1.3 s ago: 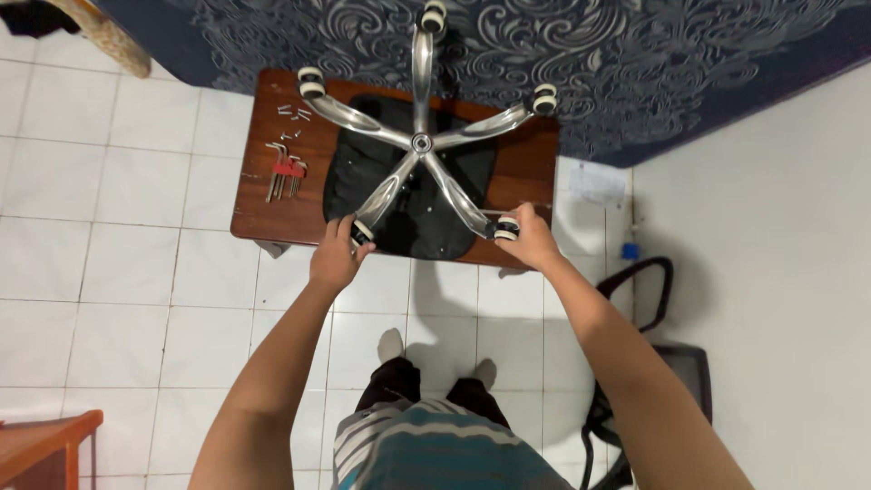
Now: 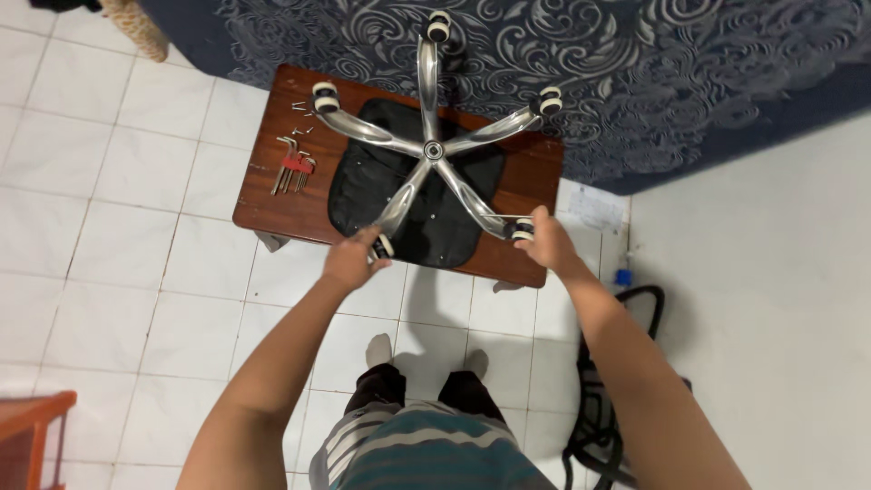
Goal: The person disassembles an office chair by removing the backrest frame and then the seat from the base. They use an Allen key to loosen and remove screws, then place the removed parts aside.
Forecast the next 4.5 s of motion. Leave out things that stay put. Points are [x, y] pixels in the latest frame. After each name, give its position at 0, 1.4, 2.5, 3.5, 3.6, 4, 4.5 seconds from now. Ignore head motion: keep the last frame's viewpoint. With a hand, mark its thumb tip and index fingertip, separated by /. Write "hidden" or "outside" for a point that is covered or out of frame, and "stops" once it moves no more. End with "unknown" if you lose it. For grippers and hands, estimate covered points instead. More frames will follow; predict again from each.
chrome five-leg chair base with casters: [433, 150] [455, 160] [430, 119] stops
metal Allen key: [512, 216] [497, 238] [461, 213] [444, 200] [444, 198] [437, 198] hidden
left hand: [389, 264]/[377, 227] [449, 302]/[454, 276] [452, 265]/[439, 236] unknown
right hand: [517, 243]/[534, 219] [512, 266]/[524, 238] [475, 213]/[477, 216] [444, 199]/[451, 202] [446, 195]/[451, 198] [446, 197]/[445, 196] [437, 206]/[439, 209]

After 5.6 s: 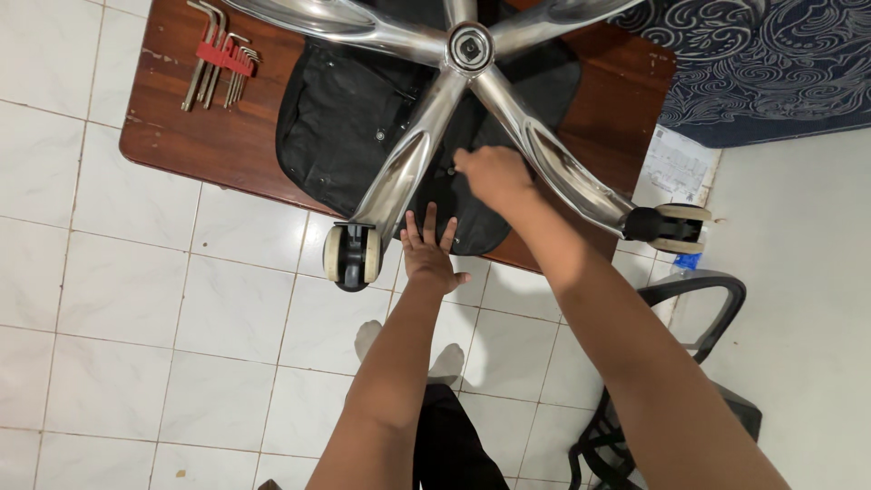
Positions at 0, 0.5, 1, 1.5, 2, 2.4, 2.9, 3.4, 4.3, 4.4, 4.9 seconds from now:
metal Allen key: [456, 165] [477, 159] [464, 166] [464, 158] [490, 163] [478, 164] [462, 164] [453, 165] [485, 155] [483, 155] [463, 157]
right hand: [461, 164]/[469, 163] [467, 160]/[479, 153] [469, 167]/[472, 160] [468, 147]/[477, 155] [484, 146]/[470, 161] [479, 149]/[463, 159] [474, 165]/[463, 164] [460, 151]/[453, 178] [472, 147]/[472, 160] [470, 147]/[468, 158] [474, 164]/[464, 154]

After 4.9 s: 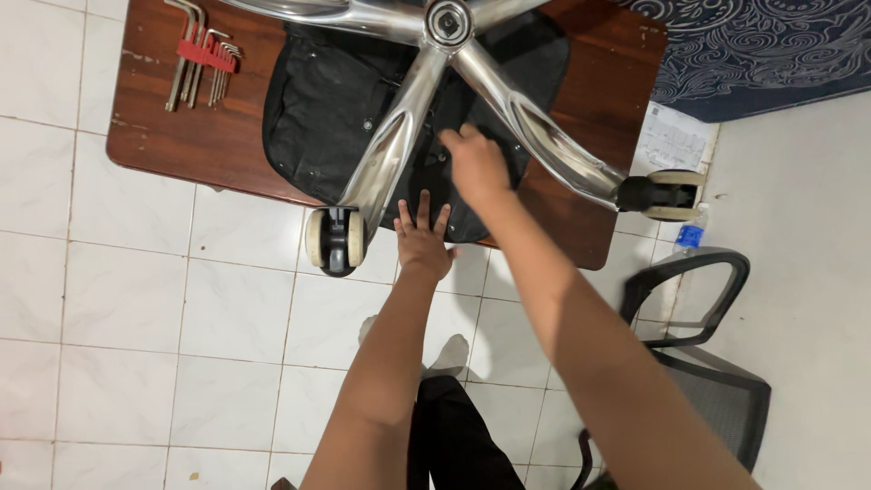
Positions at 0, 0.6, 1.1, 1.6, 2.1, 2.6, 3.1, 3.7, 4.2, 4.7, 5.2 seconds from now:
left hand: [458, 250]/[446, 205] [437, 226]/[415, 183] stops
right hand: [457, 148]/[446, 138] [456, 147]/[461, 141] [454, 156]/[457, 155] [453, 145]/[461, 120] [457, 164]/[446, 159] [458, 144]/[459, 140] [455, 146]/[451, 125] [447, 154]/[441, 146] [467, 146]/[457, 135] [459, 145]/[455, 127] [459, 153]/[454, 161]

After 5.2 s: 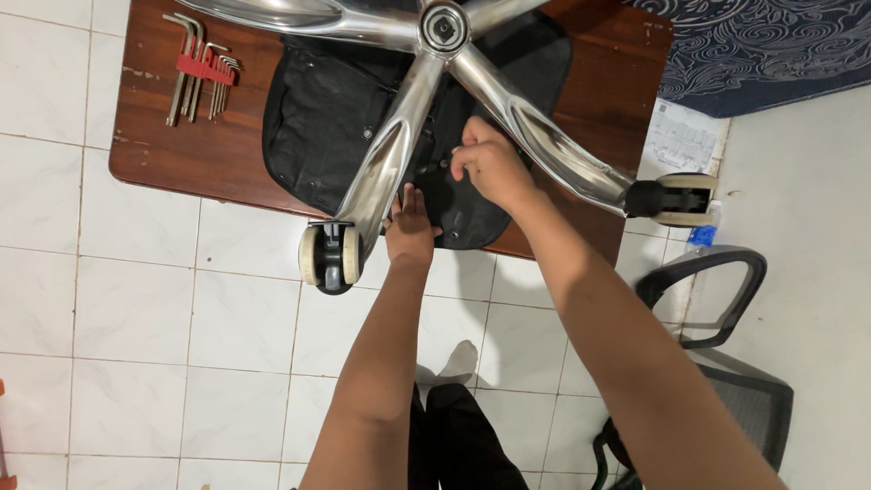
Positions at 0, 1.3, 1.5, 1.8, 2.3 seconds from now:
right hand: [461, 162]/[456, 170] [461, 155]/[471, 139] [465, 152]/[466, 138] [475, 156]/[455, 149] [463, 150]/[454, 141]

